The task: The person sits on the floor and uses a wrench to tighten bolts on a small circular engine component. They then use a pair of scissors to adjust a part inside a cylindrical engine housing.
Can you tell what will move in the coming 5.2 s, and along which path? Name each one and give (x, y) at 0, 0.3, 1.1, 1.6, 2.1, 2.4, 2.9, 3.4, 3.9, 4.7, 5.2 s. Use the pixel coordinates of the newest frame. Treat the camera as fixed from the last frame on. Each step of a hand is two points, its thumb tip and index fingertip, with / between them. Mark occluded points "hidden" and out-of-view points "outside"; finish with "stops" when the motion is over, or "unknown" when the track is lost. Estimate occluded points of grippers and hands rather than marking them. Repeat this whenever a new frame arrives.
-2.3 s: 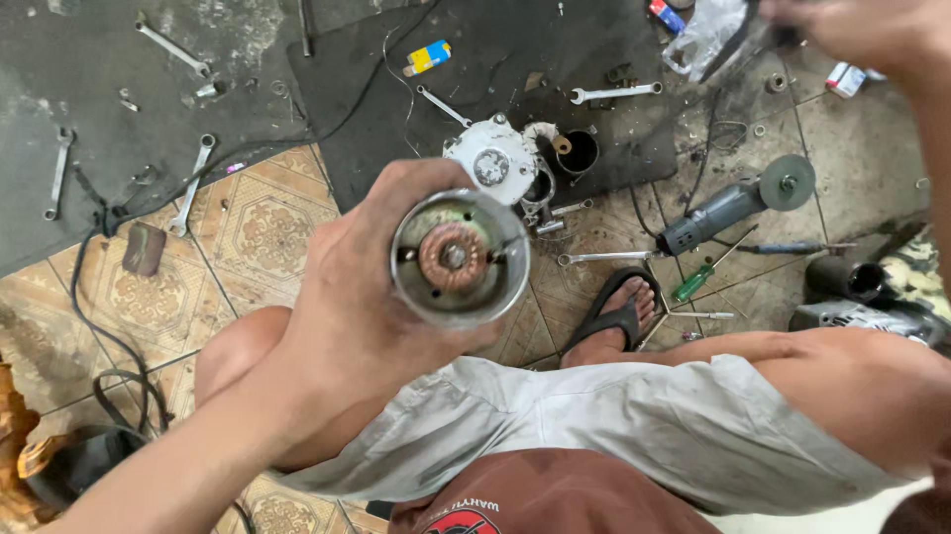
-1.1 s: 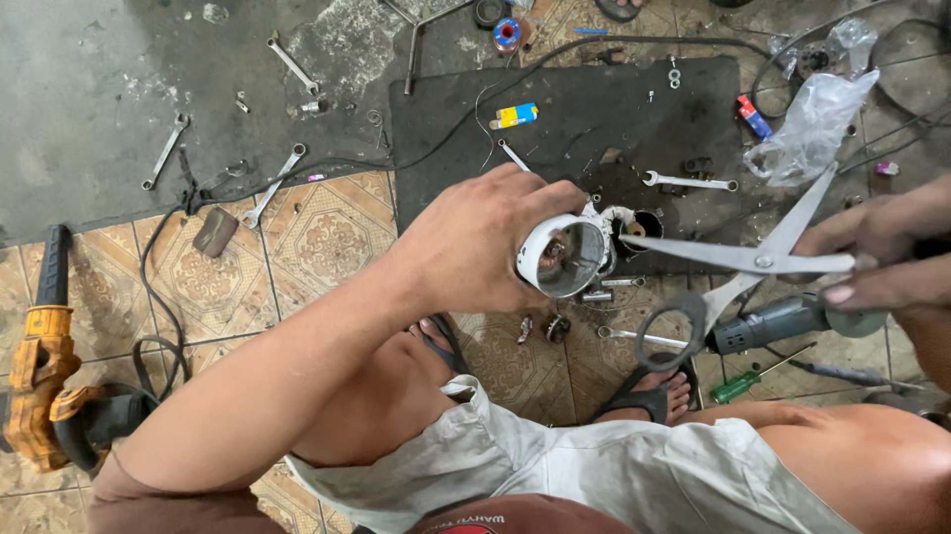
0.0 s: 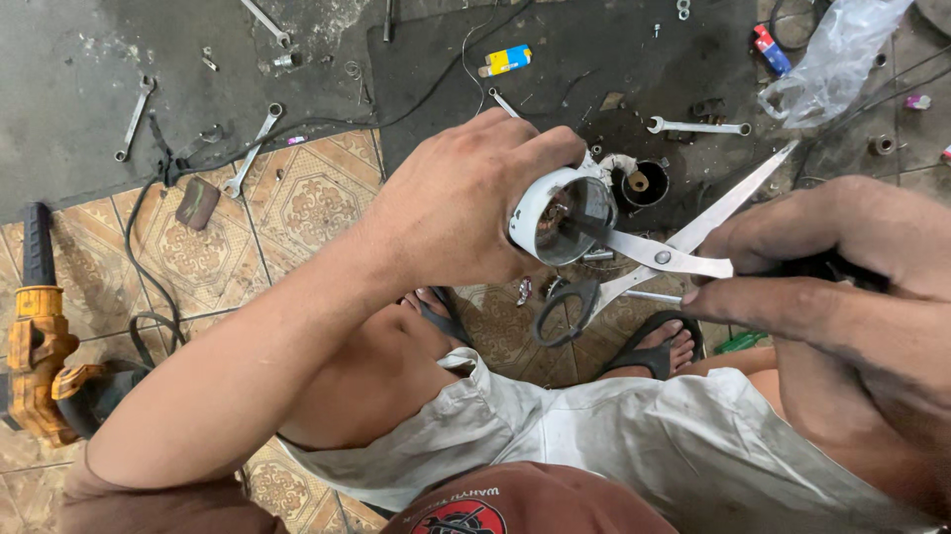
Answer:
white cylindrical motor housing: (562, 217) (563, 220) (561, 226) (564, 226) (566, 231) (564, 233) (564, 239) (564, 242) (558, 246) (557, 214) (555, 216)
black-handled metal scissors: (660, 258) (662, 265) (684, 247) (710, 250) (695, 256) (683, 252) (669, 243) (676, 243) (696, 249) (654, 251) (656, 254)
left hand: (534, 265)/(572, 153) (537, 262)/(576, 149) (521, 273)/(585, 157) (524, 268)/(586, 157) (531, 269)/(590, 163) (529, 269)/(587, 170) (537, 270)/(593, 178) (531, 288)/(592, 185) (523, 282)/(584, 190) (546, 244)/(568, 147) (542, 249)/(569, 150)
right hand: (762, 290)/(701, 277) (772, 307)/(705, 291) (816, 224)/(760, 274) (805, 284)/(778, 284) (802, 268)/(765, 285) (768, 280)/(731, 252) (745, 256)/(726, 224) (750, 245)/(733, 231) (778, 259)/(760, 241) (725, 281)/(722, 258) (746, 283)/(736, 261)

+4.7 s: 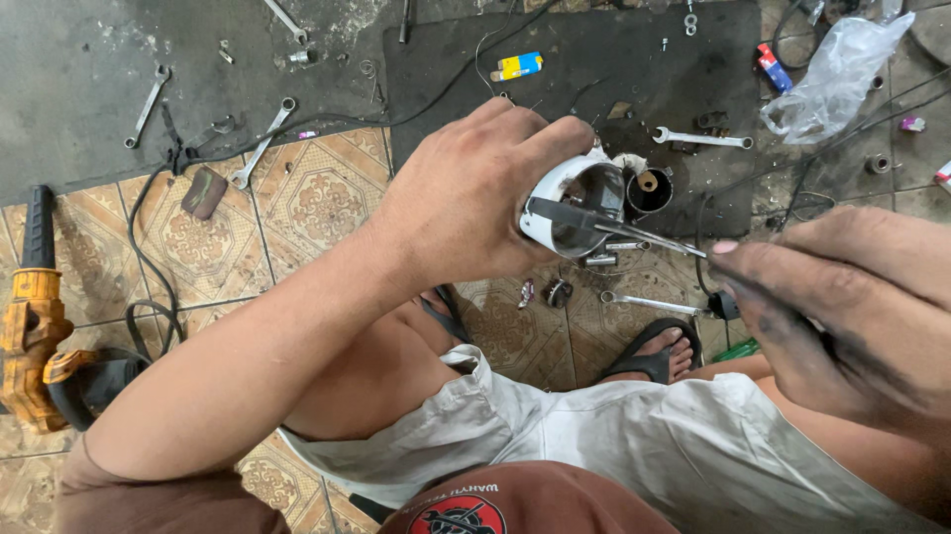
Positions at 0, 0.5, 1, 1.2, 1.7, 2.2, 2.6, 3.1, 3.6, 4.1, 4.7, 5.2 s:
white cylindrical motor housing: (571, 205) (569, 206) (570, 206) (570, 207) (569, 207) (569, 209) (569, 208) (567, 206) (567, 203) (558, 189) (540, 186) (525, 196)
black-handled metal scissors: (666, 242) (668, 245) (678, 257) (678, 260) (674, 264) (673, 265) (683, 267) (687, 270) (667, 269) (636, 250) (622, 265) (708, 241)
left hand: (558, 235)/(585, 138) (554, 240)/(586, 141) (554, 246)/(585, 142) (563, 248)/(586, 140) (552, 254)/(585, 142) (554, 254)/(589, 146) (555, 258)/(585, 143) (565, 254)/(579, 141) (567, 258)/(576, 140) (535, 256)/(561, 136) (532, 242)/(545, 139) (527, 249)/(546, 148)
right hand: (734, 273)/(733, 247) (755, 275)/(747, 251) (751, 291)/(738, 273) (751, 290)/(735, 268) (754, 286)/(735, 271) (747, 297)/(725, 273) (744, 293)/(736, 279) (739, 307)/(742, 294) (723, 301)/(710, 281) (698, 323)/(678, 254) (672, 330)/(662, 281) (772, 350)/(762, 270)

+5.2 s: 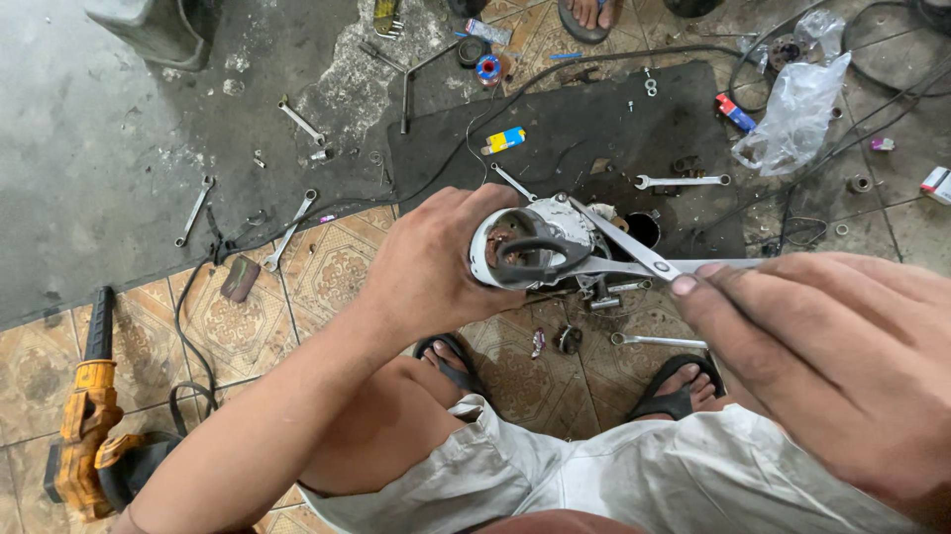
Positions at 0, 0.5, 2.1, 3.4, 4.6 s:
white cylindrical motor housing: (507, 248) (502, 266) (436, 282) (546, 277) (559, 299)
black-handled metal scissors: (654, 267) (687, 266) (768, 170) (789, 162) (784, 164)
left hand: (516, 294)/(518, 206) (515, 292)/(522, 212) (430, 324)/(442, 237) (559, 321)/(582, 240) (558, 332)/(594, 257)
right hand: (731, 358)/(697, 285) (740, 318)/(738, 287) (830, 223)/(829, 211) (831, 169)/(839, 169) (829, 167)/(834, 163)

